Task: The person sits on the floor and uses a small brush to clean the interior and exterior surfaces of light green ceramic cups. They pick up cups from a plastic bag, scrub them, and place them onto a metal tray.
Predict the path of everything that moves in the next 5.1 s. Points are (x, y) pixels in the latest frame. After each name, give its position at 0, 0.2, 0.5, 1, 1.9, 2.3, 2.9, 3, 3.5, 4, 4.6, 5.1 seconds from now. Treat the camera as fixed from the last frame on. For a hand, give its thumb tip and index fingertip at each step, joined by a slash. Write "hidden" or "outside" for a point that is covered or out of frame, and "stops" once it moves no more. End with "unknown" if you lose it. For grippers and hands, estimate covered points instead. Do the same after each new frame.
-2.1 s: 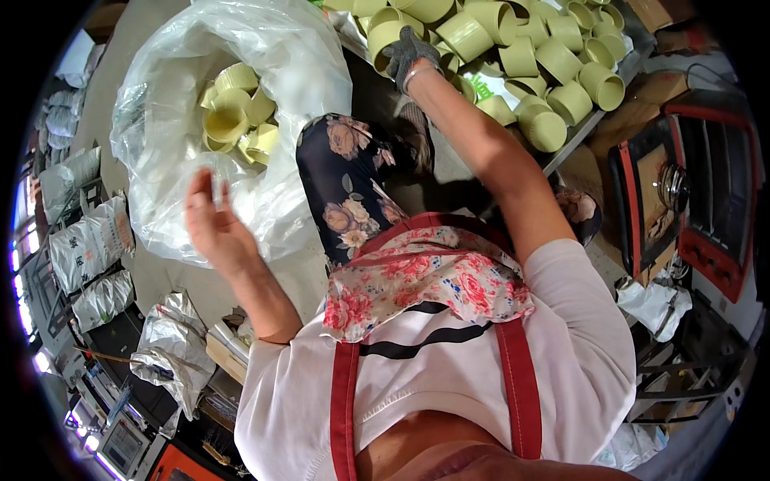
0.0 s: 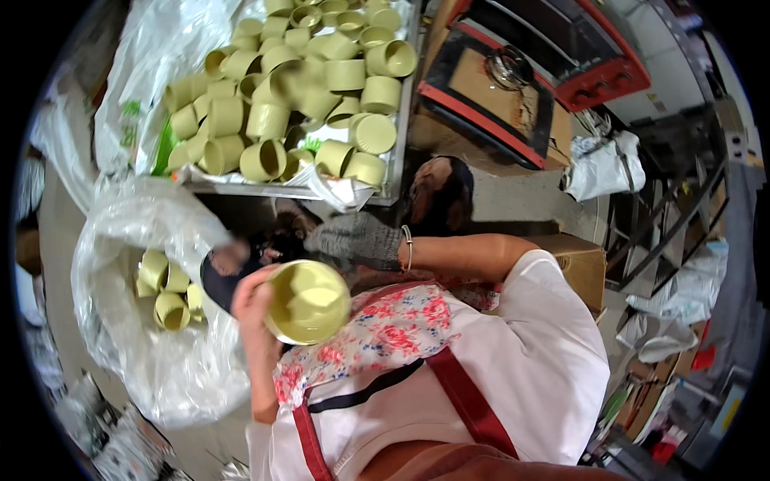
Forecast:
light green cup: (307, 302) (172, 301) (171, 286) hidden hidden hidden hidden hidden hidden hidden hidden hidden
bunch of shiny metal rings: (509, 67) (509, 67) (509, 67) (509, 67) (509, 67) (509, 67) (509, 67) (509, 67) (509, 67) (512, 74) (428, 59) (347, 138)
bunch of shiny metal rings: hidden hidden hidden hidden hidden (570, 271) (562, 33) (560, 32) (565, 35) hidden hidden (538, 33)
light green cup: (225, 117) (225, 117) (225, 117) (225, 117) (225, 117) (225, 117) (225, 117) (225, 117) (225, 117) (225, 117) (219, 122) (315, 220)
left hand: (256, 289)/(262, 277) (150, 335)/(146, 320) (148, 303)/(146, 291) (216, 179)/(216, 164) (245, 171)/(251, 169) (265, 174)/(269, 171) (269, 184)/(274, 180) (269, 185)/(273, 181) (273, 181)/(278, 179) (267, 189)/(271, 186) (227, 124)/(219, 129) (309, 197)/(295, 204)
right hand: (335, 251)/(319, 242) (419, 122)/(425, 97) (489, 77)/(502, 65) (598, 191)/(605, 184) (481, 267)/(485, 266) (566, 275)/(568, 270) (574, 43)/(563, 48) (571, 39)/(563, 43) (555, 50)/(560, 56) (498, 81)/(502, 69) (435, 85)/(437, 78) (354, 169)/(348, 158)

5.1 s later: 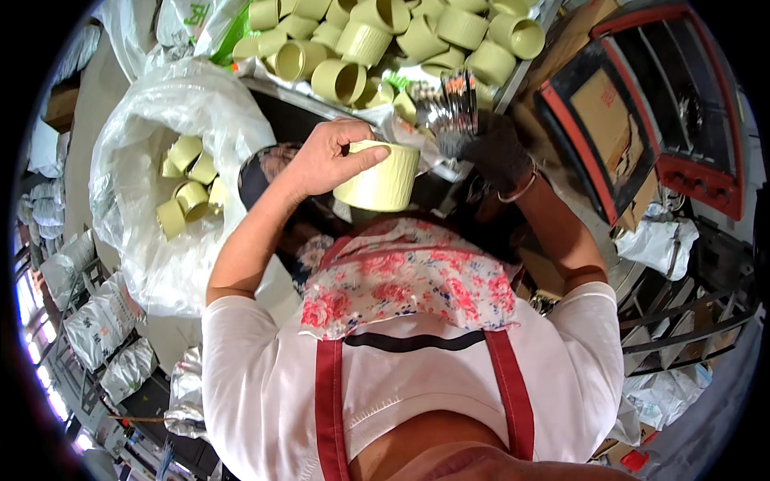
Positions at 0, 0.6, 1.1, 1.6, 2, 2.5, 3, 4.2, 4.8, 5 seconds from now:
bunch of shiny metal rings: (448, 106) (405, 198) (399, 195) (399, 193) (430, 165) (391, 199) (396, 194) (389, 208) (443, 29) (416, 11)
light green cup: (378, 176) (375, 246) (375, 246) (375, 246) (375, 246) (372, 243) (371, 239) (377, 248) (178, 191) (169, 187)
left hand: (381, 152)/(362, 152) (378, 211)/(375, 184) (370, 211)/(361, 190) (364, 221)/(358, 199) (360, 226)/(355, 204) (353, 232)/(350, 228) (348, 248)/(351, 236) (341, 226)/(348, 232) (149, 258)/(146, 248) (177, 250)/(174, 240)
right hand: (441, 141)/(438, 124) (399, 228)/(400, 214) (395, 223)/(393, 214) (390, 219)/(392, 210) (421, 189)/(415, 177) (398, 229)/(396, 213) (400, 229)/(393, 214) (394, 228)/(392, 222) (410, 57)/(417, 50) (385, 22)/(397, 18)

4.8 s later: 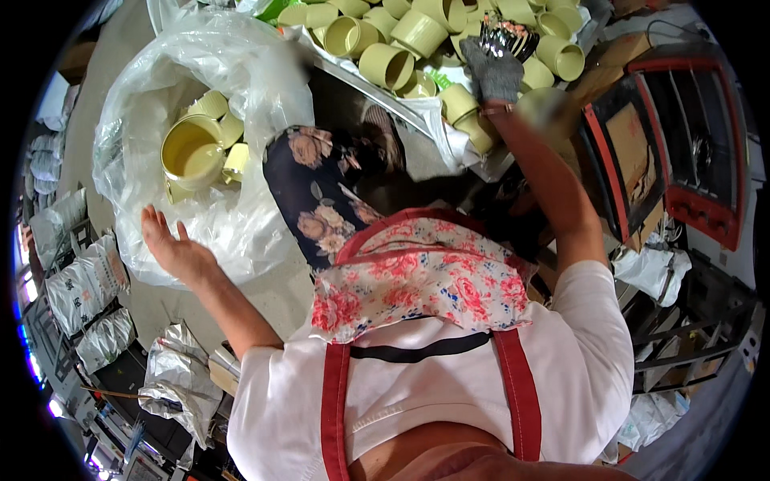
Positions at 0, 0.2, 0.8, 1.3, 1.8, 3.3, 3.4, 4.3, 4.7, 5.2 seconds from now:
bunch of shiny metal rings: (508, 38) (472, 17) (454, 115) (460, 169) (471, 179) (465, 179) (464, 178) (452, 43) (438, 71) (442, 137)
light green cup: hidden (425, 11) (419, 189) (418, 231) (418, 232) (404, 203) (402, 203) (228, 146) stops
light green cup: (385, 66) (385, 66) (385, 66) (385, 66) (385, 66) (385, 66) (385, 66) (385, 66) (384, 69) (412, 202)
left hand: (156, 216)/(153, 205) (189, 212)/(186, 201) (425, 146)/(412, 96) (426, 195)/(420, 179) (399, 233)/(408, 217) (415, 180)/(428, 166) (412, 178)/(424, 163) (264, 113)/(262, 98) (348, 99)/(346, 88) (423, 165)/(422, 125)
right hand: (467, 57)/(473, 52) (438, 20)/(448, 19) (452, 152)/(451, 146) (442, 211)/(443, 198) (444, 221)/(444, 209) (442, 204)/(447, 198) (441, 205)/(445, 197) (413, 53)/(416, 62) (387, 68)/(403, 69) (436, 188)/(441, 172)

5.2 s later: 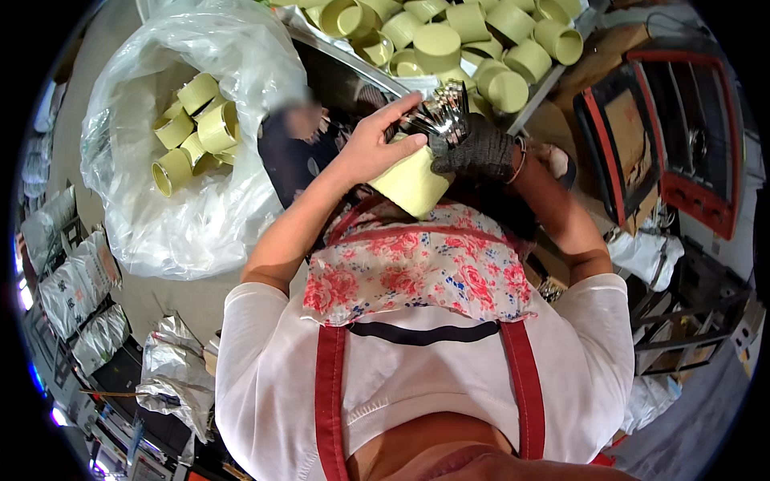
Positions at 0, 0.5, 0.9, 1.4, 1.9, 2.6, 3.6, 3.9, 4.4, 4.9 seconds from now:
bunch of shiny metal rings: (442, 113) (479, 164) (461, 156) (475, 167) (424, 159) (496, 21) (459, 146) (464, 159) (428, 158) (498, 37)
light green cup: (410, 178) (405, 209) (400, 207) (404, 202) (399, 229) (188, 148) (188, 148) (188, 148) (188, 148) hidden
light green cup: (437, 46) (437, 46) (437, 46) (437, 46) (437, 46) (440, 23) (402, 203) (397, 199) (398, 229) (157, 152)
left hand: (423, 141)/(421, 101) (402, 188)/(410, 182) (381, 200)/(389, 190) (376, 186)/(397, 176) (379, 194)/(390, 190) (233, 128)/(228, 110) (379, 185)/(382, 180) (373, 182)/(389, 170) (383, 194)/(390, 181) (143, 215)/(141, 206)
right hand: (435, 164)/(440, 149) (439, 193)/(443, 186) (437, 199)/(439, 190) (438, 192)/(445, 179) (425, 204)/(416, 197) (456, 26)/(460, 23) (435, 191)/(430, 178) (436, 193)/(431, 180) (418, 201)/(409, 190) (499, 47)/(500, 42)

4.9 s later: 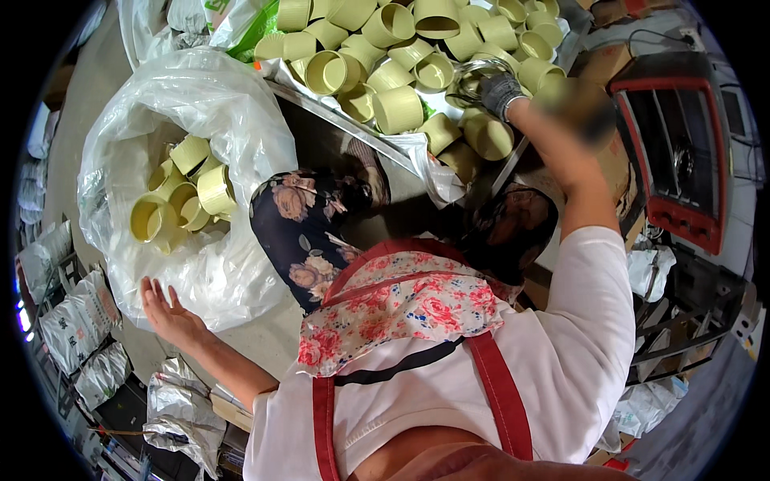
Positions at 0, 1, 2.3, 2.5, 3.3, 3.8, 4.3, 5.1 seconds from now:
bunch of shiny metal rings: (479, 79) (422, 216) (431, 230) (431, 235) (446, 103) (429, 177) (440, 211) (436, 234)
light green cup: (154, 219) (139, 215) stops
light green cup: hidden (389, 260) (380, 248) (388, 255) (169, 184) (185, 202) stops
light green cup: (398, 109) (398, 109) (398, 109) (398, 109) (396, 107) (387, 262) (389, 275) (388, 283)
left hand: (151, 290)/(147, 279) (402, 285)/(391, 233) (346, 276)/(356, 248) (347, 273)/(366, 252) (149, 299)/(142, 278) (392, 252)/(393, 202) (372, 283)/(374, 269) (365, 259)/(369, 265)
right hand: (481, 91)/(481, 84) (416, 262)/(404, 260) (417, 275)/(411, 263) (409, 272)/(405, 258) (411, 92)/(412, 105) (414, 235)/(411, 217) (414, 256)/(408, 247) (411, 280)/(401, 259)

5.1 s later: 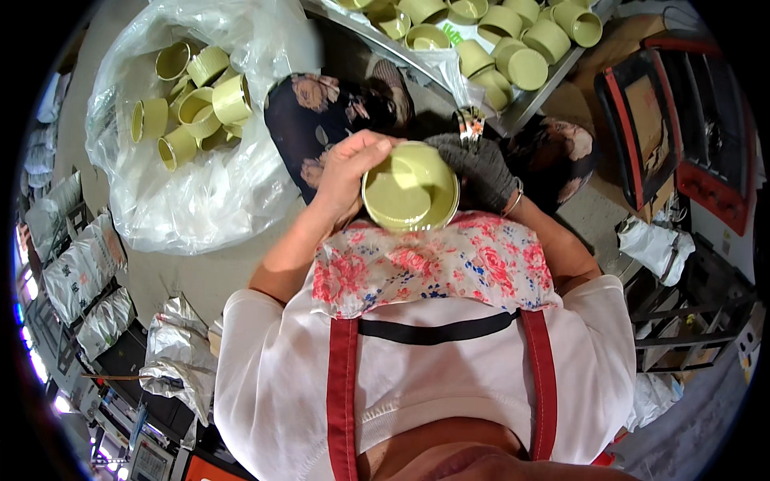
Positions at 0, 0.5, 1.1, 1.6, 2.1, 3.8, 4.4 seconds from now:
bunch of shiny metal rings: (469, 127) (406, 7) (433, 28) (440, 98) (456, 115) (471, 129) (476, 33)
light green cup: (410, 186) (218, 135) (171, 88) stops
light green cup: hidden hidden (383, 90) (387, 187) (389, 194) (404, 183) (289, 134)
left hand: (388, 143)/(392, 152) (161, 160)/(172, 142) (392, 92)/(378, 24) (415, 145)/(412, 90) (399, 130)/(394, 102) (372, 155)/(389, 142) (225, 140)/(234, 127)
right hand: (438, 179)/(428, 150) (406, 35)/(393, 21) (423, 86)/(413, 80) (425, 157)/(425, 154) (425, 172)/(413, 160) (442, 154)/(426, 146) (435, 67)/(420, 56)

